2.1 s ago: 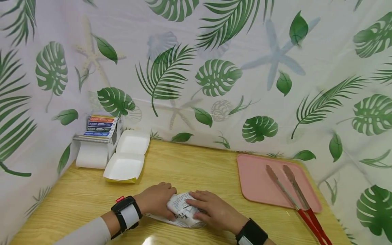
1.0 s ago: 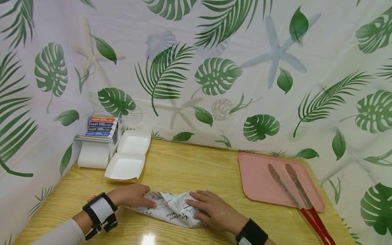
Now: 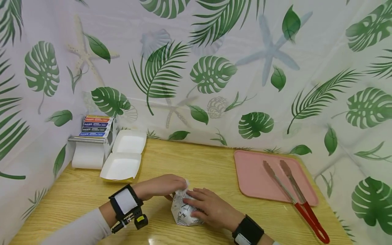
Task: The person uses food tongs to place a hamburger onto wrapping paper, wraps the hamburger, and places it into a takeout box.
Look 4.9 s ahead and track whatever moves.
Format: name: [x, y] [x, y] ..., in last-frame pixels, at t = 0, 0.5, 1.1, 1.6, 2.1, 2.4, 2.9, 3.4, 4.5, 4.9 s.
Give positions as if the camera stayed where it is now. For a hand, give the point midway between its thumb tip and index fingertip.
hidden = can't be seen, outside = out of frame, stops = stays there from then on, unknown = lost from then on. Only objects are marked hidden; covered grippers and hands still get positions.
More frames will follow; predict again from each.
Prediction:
hamburger in newsprint wrapping paper: [186, 208] [190, 207] [191, 206] [193, 206] [191, 206] [191, 206] [190, 207] [187, 206] stops
left hand: [194, 181] [199, 197] [199, 201] [199, 201] [197, 199] [196, 199] [196, 198] [192, 196] [94, 150] [91, 147]
right hand: [194, 199] [198, 200] [204, 191] [209, 194] [207, 198] [206, 197] [201, 197] [196, 196] stops

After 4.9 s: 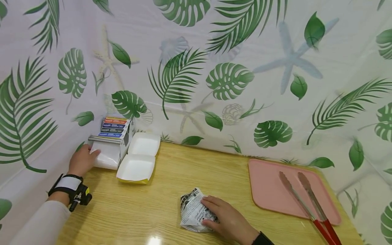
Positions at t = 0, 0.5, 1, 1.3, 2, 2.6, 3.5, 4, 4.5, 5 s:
hamburger in newsprint wrapping paper: [197, 212] [197, 212] [197, 212] [197, 212] [198, 211] [199, 214] [204, 217] stops
yellow label sticker: hidden [104, 140] [104, 140] [106, 140] [154, 172] [208, 209] [214, 212] stops
left hand: [109, 147] [107, 151] [107, 151] [108, 139] [133, 130] [213, 191] [219, 196] stops
right hand: [206, 204] [206, 204] [207, 204] [207, 203] [208, 204] [212, 201] [218, 204] [221, 200] [219, 203] [219, 211]

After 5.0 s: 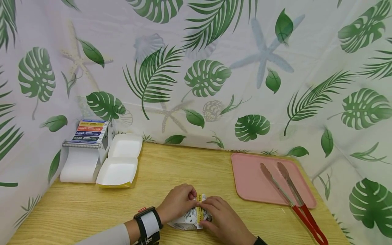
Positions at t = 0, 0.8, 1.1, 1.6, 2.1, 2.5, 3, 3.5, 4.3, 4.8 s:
hamburger in newsprint wrapping paper: [190, 214] [190, 213] [190, 213] [190, 213] [187, 208] [186, 208] [186, 207] [187, 208] [188, 208] [197, 209]
yellow and white clamshell takeout box: [121, 161] [121, 161] [121, 161] [121, 161] [121, 161] [122, 159] [124, 162] [126, 165] [130, 170] [144, 196]
yellow label sticker: [200, 211] [199, 212] [199, 212] [198, 212] [198, 212] [198, 212] [198, 212] [199, 212] [200, 212] [209, 213]
left hand: [203, 195] [205, 201] [205, 201] [204, 200] [164, 160] [145, 159] [147, 161] [147, 166] [150, 173] [161, 196]

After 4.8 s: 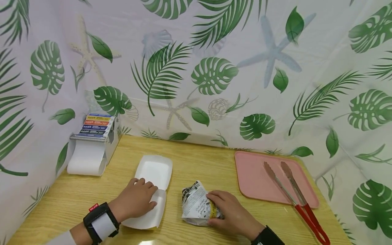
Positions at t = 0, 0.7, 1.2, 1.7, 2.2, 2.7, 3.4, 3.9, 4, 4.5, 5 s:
hamburger in newsprint wrapping paper: [200, 206] [210, 210] [211, 211] [211, 211] [216, 211] [217, 206] [174, 227] [172, 233] stops
yellow and white clamshell takeout box: [150, 191] [166, 210] [173, 212] [172, 207] stops
yellow label sticker: [213, 209] [224, 214] [226, 215] [225, 215] [226, 210] [229, 207] [187, 228] [185, 236] stops
left hand: [166, 191] [178, 209] [184, 204] [198, 196] [213, 205] [214, 198] [174, 221] [174, 226] [174, 227] [169, 224] [169, 226]
right hand: [211, 201] [220, 206] [223, 207] [223, 206] [226, 202] [226, 199] [188, 219] [187, 225] [187, 225] [196, 225] [193, 228]

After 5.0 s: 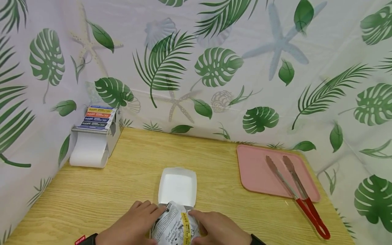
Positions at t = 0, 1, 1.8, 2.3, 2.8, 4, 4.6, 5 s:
yellow and white clamshell takeout box: [177, 200] [177, 200] [177, 200] [177, 200] [177, 200] [178, 202] [177, 215] [179, 219]
left hand: [172, 218] [175, 217] [175, 218] [176, 218] [176, 217] [174, 172] [171, 198] [170, 216]
right hand: [195, 220] [196, 217] [194, 222] [194, 225] [194, 218] [205, 176] [203, 195] [202, 210]

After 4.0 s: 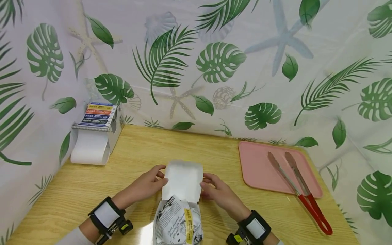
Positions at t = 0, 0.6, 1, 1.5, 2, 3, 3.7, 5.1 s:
hamburger in newsprint wrapping paper: [178, 222] [178, 222] [178, 222] outside hidden hidden hidden hidden
yellow and white clamshell takeout box: [181, 199] [180, 213] [181, 217] [182, 219] [182, 217] [187, 207] [187, 198] [187, 196]
left hand: [176, 169] [173, 195] [172, 213] [175, 215] [173, 214] [181, 201] [181, 192] [187, 189]
right hand: [206, 173] [205, 193] [204, 207] [203, 207] [204, 205] [203, 216] [210, 193] [209, 188]

